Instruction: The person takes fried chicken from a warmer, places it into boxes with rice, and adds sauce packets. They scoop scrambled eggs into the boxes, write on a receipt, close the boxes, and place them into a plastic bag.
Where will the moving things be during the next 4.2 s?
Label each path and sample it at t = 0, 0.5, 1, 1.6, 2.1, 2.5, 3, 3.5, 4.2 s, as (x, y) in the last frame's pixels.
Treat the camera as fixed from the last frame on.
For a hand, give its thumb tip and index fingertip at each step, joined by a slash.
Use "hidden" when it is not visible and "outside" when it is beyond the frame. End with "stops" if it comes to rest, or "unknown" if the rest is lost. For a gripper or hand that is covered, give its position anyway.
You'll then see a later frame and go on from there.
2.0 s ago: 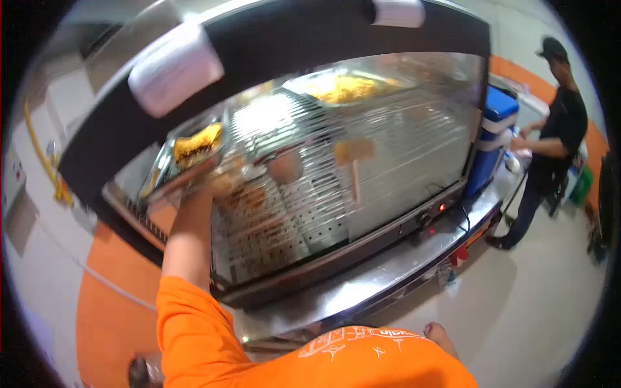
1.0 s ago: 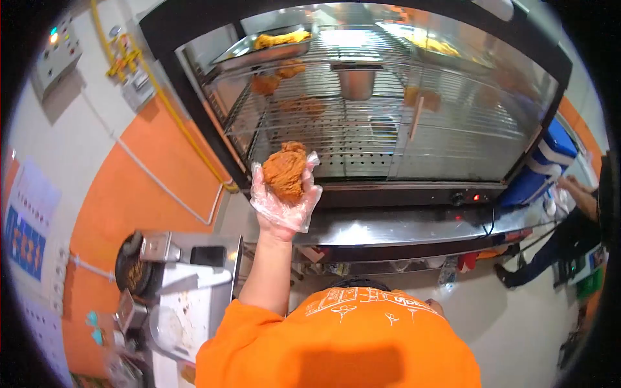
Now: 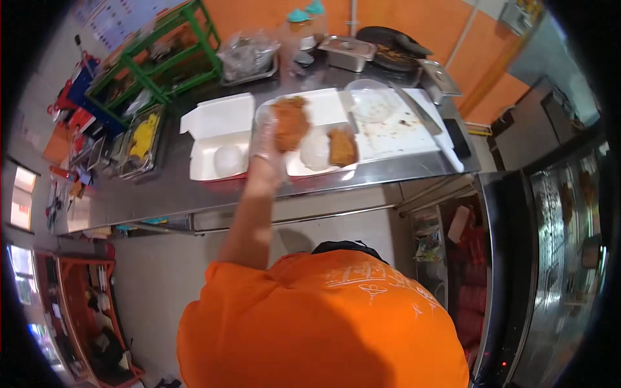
fried chicken piece: (289, 122) (245, 156) (247, 146) (241, 157) stops
sliding glass warmer door: (568, 281) (568, 281) (568, 281) (568, 281) (568, 281) (568, 281) hidden (596, 232) (547, 223)
left hand: (275, 117)/(289, 106) (241, 143)/(242, 142) (250, 148)/(239, 137) (205, 147)/(204, 133) (437, 226)/(437, 221) (475, 258)/(477, 255) (477, 252)/(479, 247) (462, 239)/(464, 235) (469, 230)/(470, 223)
right hand: (406, 294)/(408, 294) (375, 260)/(379, 255) (390, 309)/(395, 308) (384, 293)/(389, 291) (424, 253)/(433, 246) (564, 302)/(570, 311) (563, 242)/(580, 247) (551, 180)/(567, 174) (469, 244)/(471, 242)

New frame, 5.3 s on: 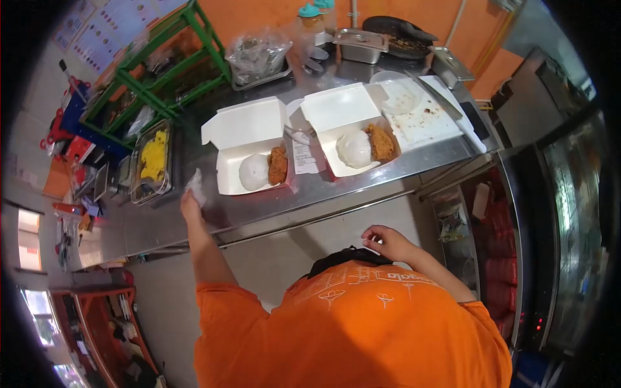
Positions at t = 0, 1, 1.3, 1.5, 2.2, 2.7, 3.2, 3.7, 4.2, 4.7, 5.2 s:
orange sauce packet: hidden hidden hidden hidden hidden hidden hidden (514, 351) (389, 346) (422, 247) (456, 150)
orange sauce packet: hidden hidden hidden hidden hidden hidden hidden (517, 350) (401, 338) (457, 226) (468, 142)
left hand: (191, 191)/(190, 192) (322, 198)/(307, 174) (323, 190)/(306, 168) (322, 190)/(306, 171) (470, 307)/(479, 298) (460, 311)/(463, 302) (415, 316)/(412, 308) (429, 325)/(428, 316) (391, 327)/(404, 308) (419, 239)/(417, 222) (452, 133)/(450, 136)
right hand: (365, 244)/(365, 239) (417, 264)/(417, 260) (410, 264)/(411, 259) (417, 272)/(418, 266) (482, 358)/(482, 358) (509, 387)/outside (504, 386)/outside (510, 355)/(513, 356) (433, 338)/(436, 336) (462, 206)/(459, 205) (470, 124)/(466, 119)

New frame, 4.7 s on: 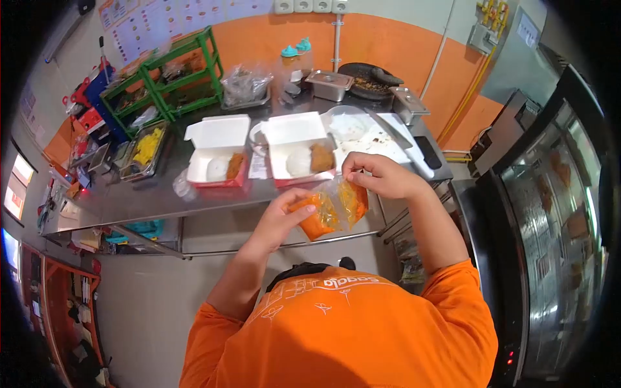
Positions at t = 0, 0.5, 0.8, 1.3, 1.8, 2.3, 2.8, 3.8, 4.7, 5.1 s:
white-handled kitchen knife: (400, 141) (400, 141) (396, 135) (413, 152) (427, 156) (421, 150) (421, 156) (433, 165) (426, 166) (426, 164)
orange sauce packet: (315, 215) (386, 162) (376, 159) (379, 151) (380, 145) (397, 150) (386, 147) (378, 150) stops
orange sauce packet: (352, 200) (401, 157) (380, 157) (388, 152) (391, 143) (403, 154) (394, 148) (386, 142) stops
left hand: (313, 207)/(315, 196) (382, 148)/(383, 152) (378, 141)/(377, 147) (379, 139)/(375, 139) (380, 133)/(376, 134) (396, 138)/(395, 137) (386, 134)/(384, 134) (378, 137)/(372, 133) (377, 145)/(377, 139) (380, 142)/(380, 139)
right hand: (351, 178)/(350, 178) (403, 141)/(402, 138) (414, 163)/(416, 149) (443, 172)/(435, 158) (463, 177)/(450, 159) (451, 165)/(441, 149) (451, 166)/(439, 151) (472, 189)/(458, 169) (466, 187)/(450, 166) (464, 179)/(449, 162)

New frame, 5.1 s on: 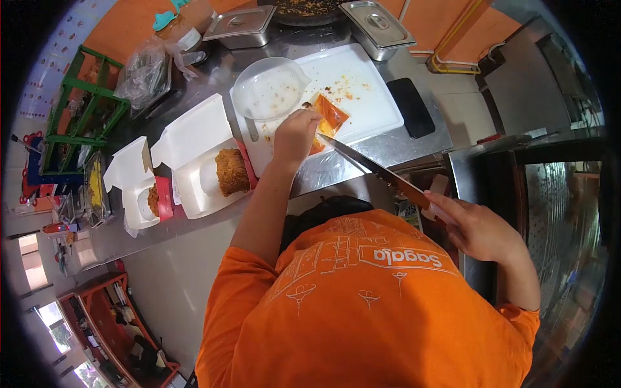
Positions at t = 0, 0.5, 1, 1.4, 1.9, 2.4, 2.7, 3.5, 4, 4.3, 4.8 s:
white-handled kitchen knife: (391, 178) (393, 168) (391, 164) (392, 168) (397, 169) (354, 91) (341, 96) stops
orange sauce packet: (316, 142) (316, 141) (314, 150) (315, 150) (295, 139) (294, 160) (295, 174) hidden hidden (176, 378) (129, 345)
orange sauce packet: (330, 113) (332, 111) (324, 119) (315, 118) (278, 112) (284, 134) (287, 143) hidden hidden (174, 371) (128, 339)
left hand: (316, 122)/(316, 117) (315, 118)/(317, 114) (318, 130)/(311, 135) (311, 129)/(307, 133) (290, 112)/(291, 121) (273, 130)/(289, 133) (278, 142)/(292, 145) (204, 303)/(190, 295) (176, 363)/(172, 360) (167, 374)/(168, 374) (123, 332)/(125, 333)
right hand: (452, 228)/(433, 192) (459, 217)/(436, 179) (464, 211)/(440, 173) (461, 211)/(433, 179) (463, 216)/(440, 187) (391, 148)/(381, 119) (338, 155)/(323, 121) (198, 304)/(198, 299) (169, 362)/(167, 356) (166, 376)/(162, 371) (118, 337)/(117, 337)

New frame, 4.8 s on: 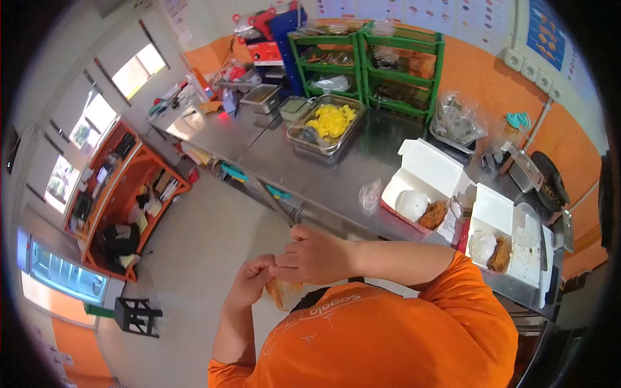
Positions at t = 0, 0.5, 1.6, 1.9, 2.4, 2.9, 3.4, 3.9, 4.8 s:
orange sauce packet: (278, 293) (323, 195) (300, 159) (302, 142) (305, 115) (396, 68) (419, 72) hidden hidden
orange sauce packet: (293, 288) (334, 197) (308, 163) (328, 143) (365, 108) (462, 212) (450, 286) (493, 236) (493, 225)
left hand: (276, 268)/(279, 273) (327, 185)/(324, 185) (312, 155)/(312, 156) (294, 149)/(294, 155) (299, 113)/(303, 114) (391, 61)/(394, 59) (421, 84)/(422, 76) (326, 192)/(330, 186) (345, 264)/(358, 255)
right hand: (292, 274)/(287, 272) (345, 189)/(345, 188) (320, 155)/(324, 154) (303, 151)/(308, 150) (368, 98)/(369, 102) (469, 218)/(470, 213) (449, 296)/(454, 291) (499, 237)/(502, 231) (503, 224)/(499, 221)

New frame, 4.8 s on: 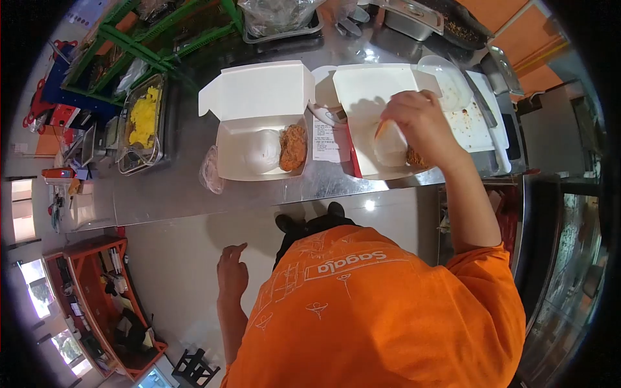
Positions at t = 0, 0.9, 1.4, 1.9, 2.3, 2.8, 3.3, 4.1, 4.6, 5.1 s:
takeaway box with rice and chicken: (386, 126) (386, 126) (386, 126) (386, 126) (386, 126) (386, 126) (393, 146) (388, 157) (147, 209) (130, 186)
orange sauce packet: (382, 129) (379, 151) stops
left hand: (239, 264)/(244, 246) (245, 258)/(242, 246) (246, 256)/(243, 245) (245, 253)/(241, 237) (238, 259)/(232, 240) (314, 210)/(314, 199) (353, 171)/(346, 151) (317, 185)/(313, 174) (134, 246)/(135, 241) (118, 211)/(120, 207)
right hand: (399, 121)/(390, 119) (389, 156)/(386, 156) (390, 162)/(384, 157) (359, 205)/(351, 198) (305, 236)/(301, 226) (456, 147)/(450, 140) (427, 192)/(425, 186) (451, 207)/(432, 176) (179, 221)/(182, 198) (152, 193)/(155, 181)

